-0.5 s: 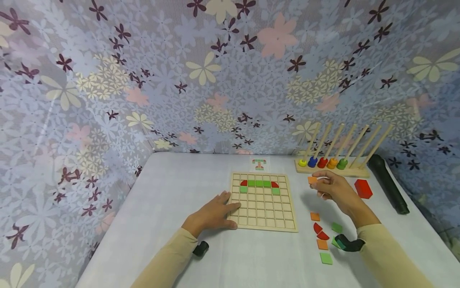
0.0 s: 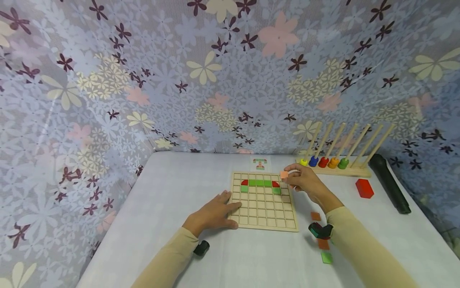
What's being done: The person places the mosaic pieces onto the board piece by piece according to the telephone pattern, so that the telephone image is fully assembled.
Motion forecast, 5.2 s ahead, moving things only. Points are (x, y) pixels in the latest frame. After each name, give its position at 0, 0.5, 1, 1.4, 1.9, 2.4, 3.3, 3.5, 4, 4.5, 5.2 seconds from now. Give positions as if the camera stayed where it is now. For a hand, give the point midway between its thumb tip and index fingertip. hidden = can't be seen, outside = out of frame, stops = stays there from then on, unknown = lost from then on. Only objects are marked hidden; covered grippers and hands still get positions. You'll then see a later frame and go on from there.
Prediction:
orange square tile: (284, 174) (264, 183) (260, 189) stops
orange square tile: (316, 216) (316, 216) (316, 216) (316, 216) (316, 216) (316, 216) (315, 216) (316, 215) (320, 210) (320, 194) (294, 182)
right hand: (288, 174) (269, 182) (265, 188) (266, 187) (296, 183) (321, 199) (319, 215) (319, 216) (320, 209) (321, 190) (298, 179)

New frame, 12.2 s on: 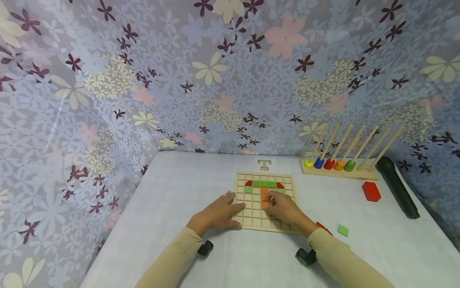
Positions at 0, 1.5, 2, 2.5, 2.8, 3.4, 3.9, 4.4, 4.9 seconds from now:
red quarter-circle tile: (327, 231) (327, 231) (326, 232) (328, 232) (331, 228) (338, 222) (335, 206) (317, 195) (297, 193)
right hand: (270, 205) (333, 220) (324, 229) (326, 233) (329, 231) (338, 213) (331, 203) (317, 193) (297, 192)

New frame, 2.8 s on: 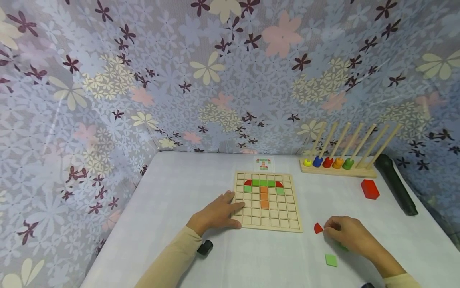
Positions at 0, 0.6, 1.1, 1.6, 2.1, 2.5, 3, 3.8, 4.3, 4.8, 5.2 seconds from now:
red quarter-circle tile: (330, 226) (336, 219) (333, 204) (316, 193) (295, 191) (276, 199) (273, 205) stops
right hand: (328, 229) (337, 211) (330, 201) (316, 191) (296, 191) (278, 199) (276, 205) (289, 201) (322, 206) (322, 216) (319, 221)

